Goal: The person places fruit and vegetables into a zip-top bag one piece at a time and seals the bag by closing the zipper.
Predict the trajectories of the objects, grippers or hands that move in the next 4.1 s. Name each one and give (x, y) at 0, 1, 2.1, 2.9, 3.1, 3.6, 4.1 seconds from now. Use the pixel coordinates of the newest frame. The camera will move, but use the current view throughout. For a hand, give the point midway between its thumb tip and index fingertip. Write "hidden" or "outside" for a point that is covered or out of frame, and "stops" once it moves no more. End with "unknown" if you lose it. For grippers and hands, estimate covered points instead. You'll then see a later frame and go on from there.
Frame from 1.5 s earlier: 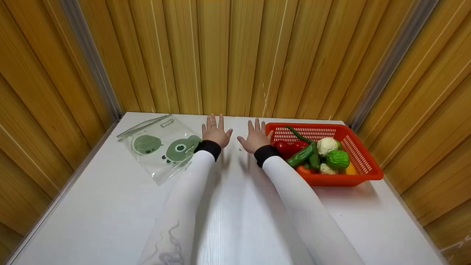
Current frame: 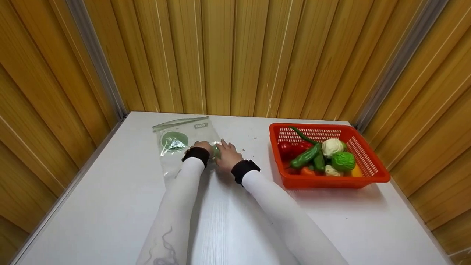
clear zip-top bag with green dinosaur print: (187, 147) (195, 155) (195, 153) (198, 153) stops
right hand: (220, 154) (210, 197) (238, 166) (236, 161) (239, 161) (247, 159) (247, 154)

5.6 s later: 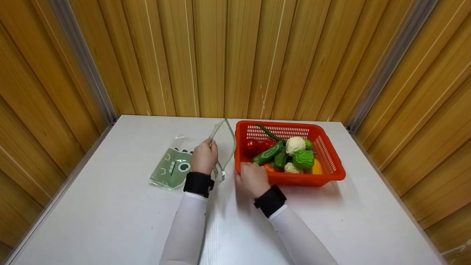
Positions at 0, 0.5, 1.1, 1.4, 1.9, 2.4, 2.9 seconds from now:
clear zip-top bag with green dinosaur print: (191, 160) (204, 156) stops
green cabbage: (303, 160) (303, 160) (303, 160) (303, 160) (303, 157) (300, 156) (300, 150)
left hand: (217, 146) (231, 140) (232, 140) stops
right hand: (243, 175) (244, 177) (243, 174) (264, 152) (301, 146) (299, 154) (299, 150)

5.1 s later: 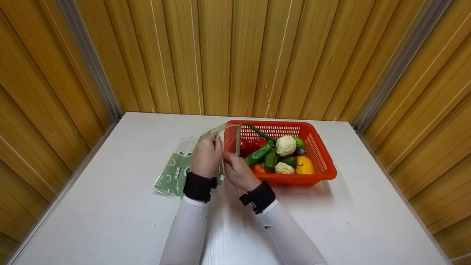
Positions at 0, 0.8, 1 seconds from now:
right hand: (223, 161) (233, 150) (242, 143)

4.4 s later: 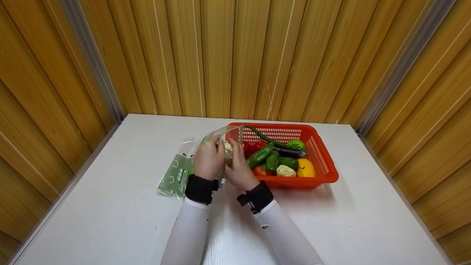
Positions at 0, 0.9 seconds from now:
right hand: (230, 153) (223, 160)

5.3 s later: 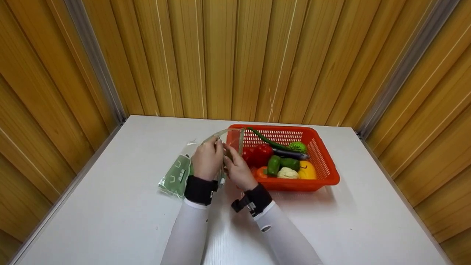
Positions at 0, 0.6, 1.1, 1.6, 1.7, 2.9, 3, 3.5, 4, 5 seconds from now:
red bell pepper: (262, 154) (262, 154) (262, 154) (262, 154) (261, 153) (257, 151) (257, 152) (258, 151) (261, 142) (258, 130)
right hand: (228, 151) (226, 157) (229, 153) (243, 143) (247, 139) (258, 153) (258, 156) (260, 157) (262, 144) (259, 129)

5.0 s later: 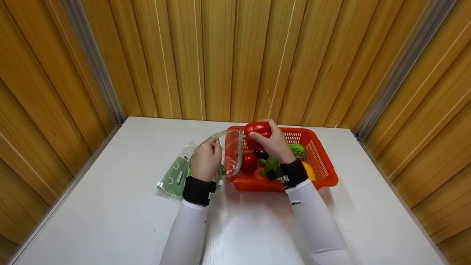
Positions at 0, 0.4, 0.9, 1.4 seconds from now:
red bell pepper: (258, 132) (239, 146) (228, 153) hidden
right hand: (258, 130) (241, 143) (229, 155) (220, 159)

